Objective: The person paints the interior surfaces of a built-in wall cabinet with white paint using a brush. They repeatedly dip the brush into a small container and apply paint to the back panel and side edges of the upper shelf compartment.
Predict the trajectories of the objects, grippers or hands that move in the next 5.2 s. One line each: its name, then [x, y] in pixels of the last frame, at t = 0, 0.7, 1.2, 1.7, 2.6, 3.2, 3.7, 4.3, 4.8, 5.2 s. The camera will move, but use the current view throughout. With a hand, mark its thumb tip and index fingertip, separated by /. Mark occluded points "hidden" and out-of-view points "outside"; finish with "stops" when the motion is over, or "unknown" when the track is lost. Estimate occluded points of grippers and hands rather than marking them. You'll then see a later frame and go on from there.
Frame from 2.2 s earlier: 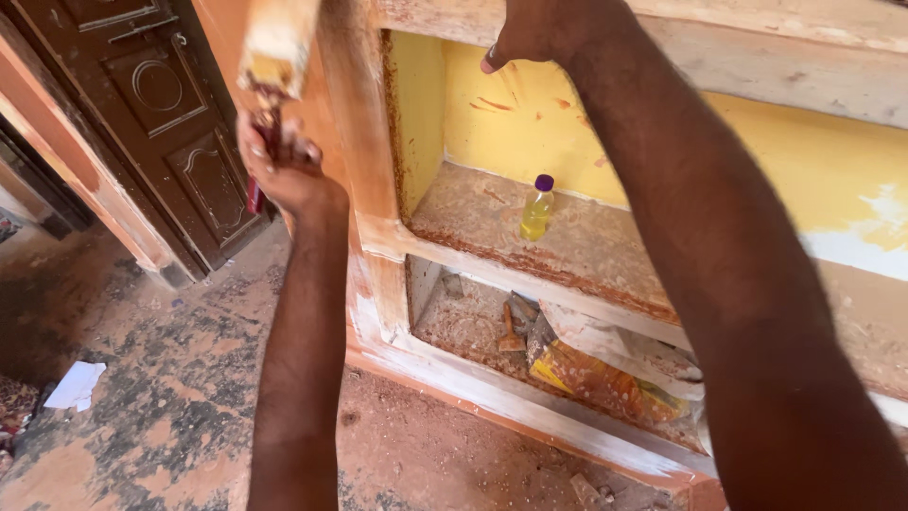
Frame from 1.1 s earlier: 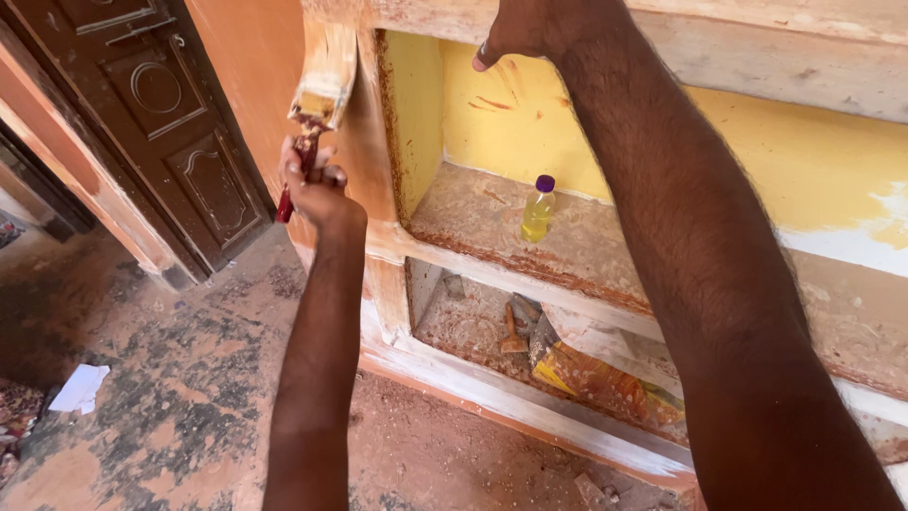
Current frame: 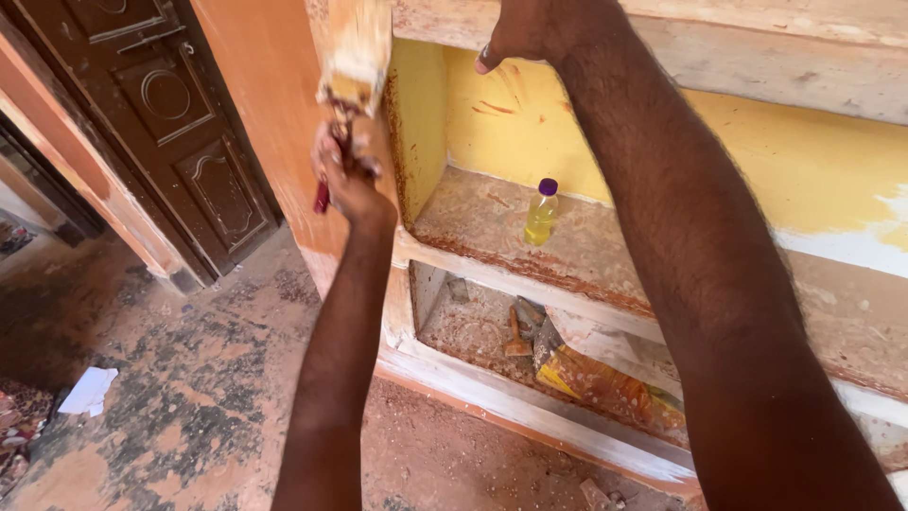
paintbrush with dark red handle: [345, 104] [376, 127] [395, 106] [473, 256] [691, 463] [860, 499] [851, 456] [849, 444] [810, 436] [813, 432]
left hand: [311, 126]/[327, 111] [350, 151]/[358, 135] [376, 146]/[379, 128] [455, 278]/[463, 273] [700, 496]/[736, 442] outside/[798, 492] outside/[756, 487] [760, 474]/[764, 424] [734, 462]/[751, 418] [733, 462]/[755, 418]
right hand: [481, 70]/[518, 17] [478, 70]/[513, 25] [481, 74]/[517, 27] [517, 78]/[508, 21] [678, 486]/[693, 471] outside/[884, 508] [844, 456]/[876, 442] [841, 435]/[856, 431] [793, 426]/[815, 423] [797, 426]/[823, 412]

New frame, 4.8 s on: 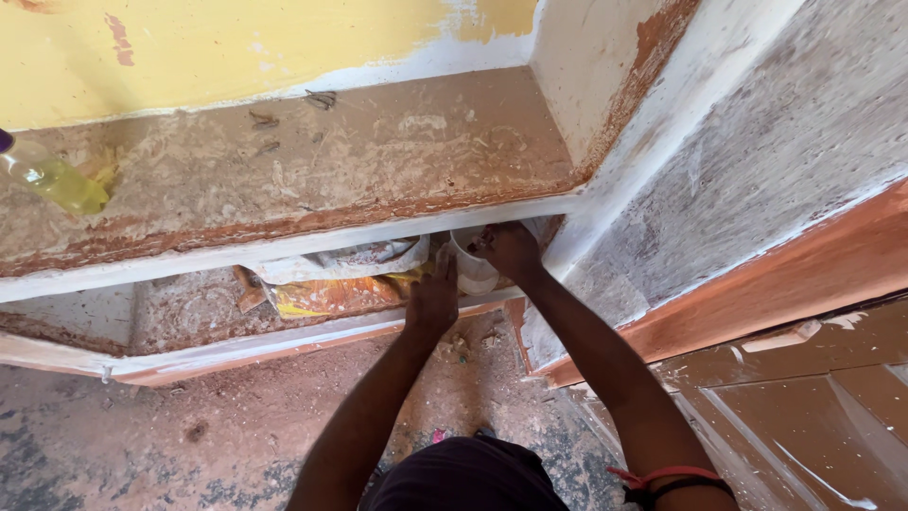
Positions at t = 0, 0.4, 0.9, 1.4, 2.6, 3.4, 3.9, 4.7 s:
paintbrush with dark red handle: [480, 246] [476, 242] [479, 247] [506, 249] [557, 252] [533, 255] [551, 265] [550, 266]
right hand: [466, 244]/[480, 232] [465, 244]/[479, 221] [468, 243]/[482, 227] [511, 253]/[519, 237] [585, 266]/[592, 253] [563, 252]/[558, 256] [589, 272]/[584, 273] [588, 271]/[585, 271]

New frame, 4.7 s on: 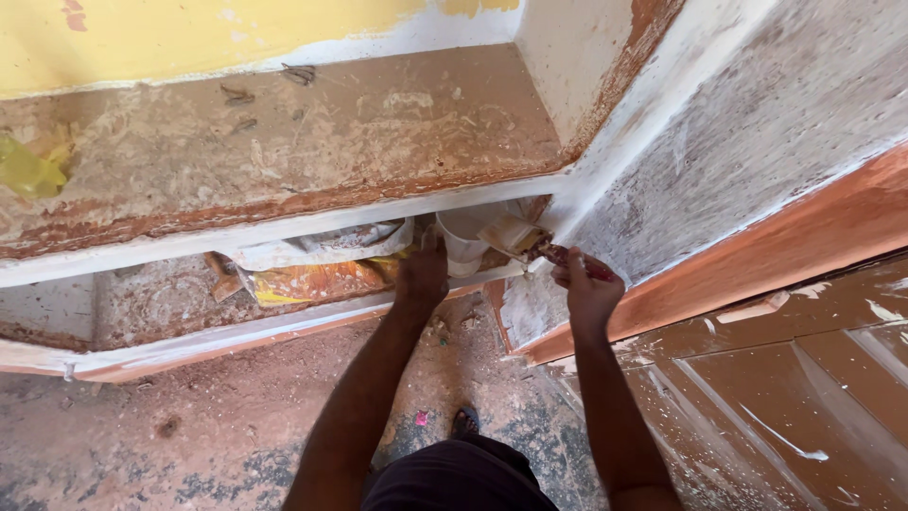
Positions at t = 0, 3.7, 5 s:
paintbrush with dark red handle: [536, 246] outside [734, 123]
left hand: [437, 278]/[436, 230] outside outside
right hand: [573, 250]/[570, 251] outside [699, 197]/[727, 182]

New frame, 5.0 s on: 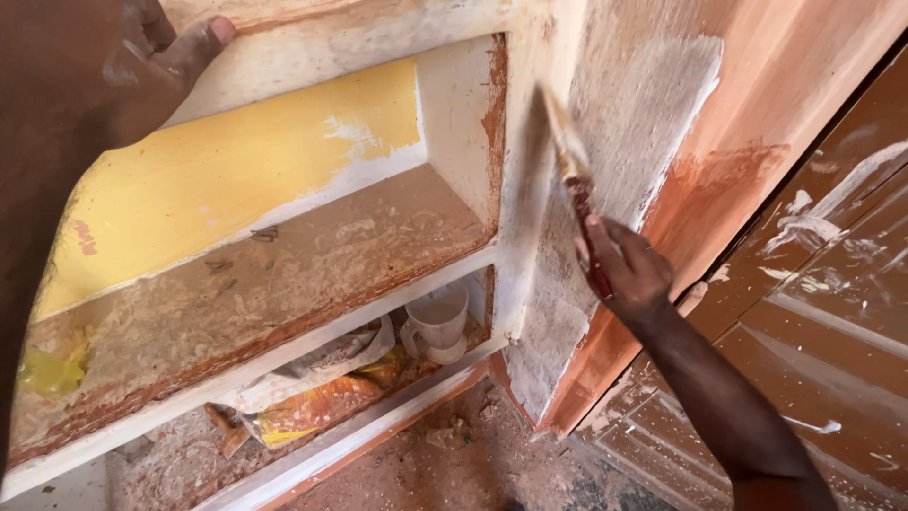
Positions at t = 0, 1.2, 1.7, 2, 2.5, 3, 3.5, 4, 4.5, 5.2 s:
paintbrush with dark red handle: [575, 177] [551, 249] [597, 103] [584, 129] [539, 291] [561, 178] [565, 169] [551, 269] [613, 29] [556, 190]
left hand: [217, 38]/[161, 70] [258, 21]/[209, 36] unknown
right hand: [578, 233]/[590, 216] [566, 290]/[563, 271] [613, 143]/[617, 116] [582, 197]/[589, 173] [549, 329]/[544, 308] [574, 213]/[574, 192] [573, 231]/[573, 212] [560, 300]/[557, 283] [620, 79]/[626, 44] [551, 239]/[563, 211]

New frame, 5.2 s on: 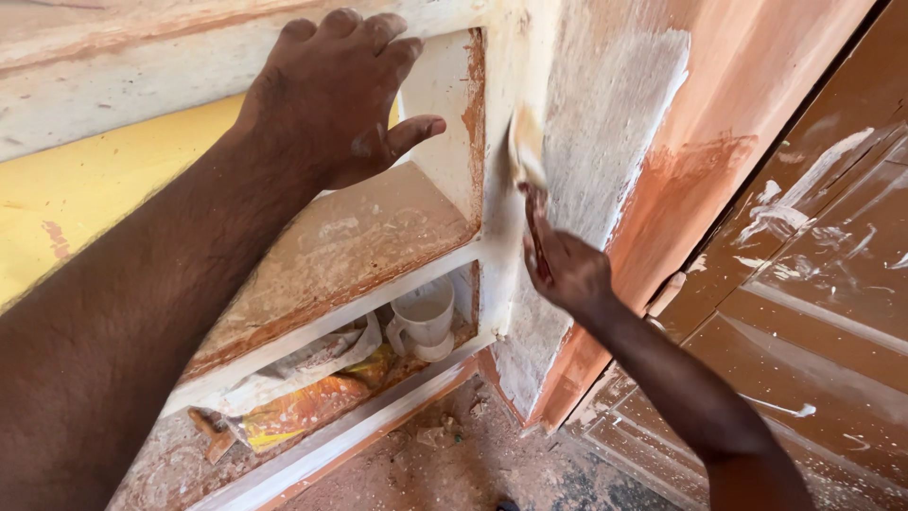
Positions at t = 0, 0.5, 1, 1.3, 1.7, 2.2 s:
paintbrush with dark red handle: [532, 187] [572, 23] [564, 6] [533, 15] [518, 3] [526, 2]
left hand: [437, 131]/[398, 44] [469, 99]/outside [426, 114]/[383, 23] [433, 120]/[393, 26] [425, 111]/[382, 22] [444, 68]/outside
right hand: [529, 236]/[539, 208] [558, 65]/[572, 31] [548, 89]/[566, 53] [527, 87]/[543, 53] [508, 77]/[515, 50] [518, 86]/[521, 51]

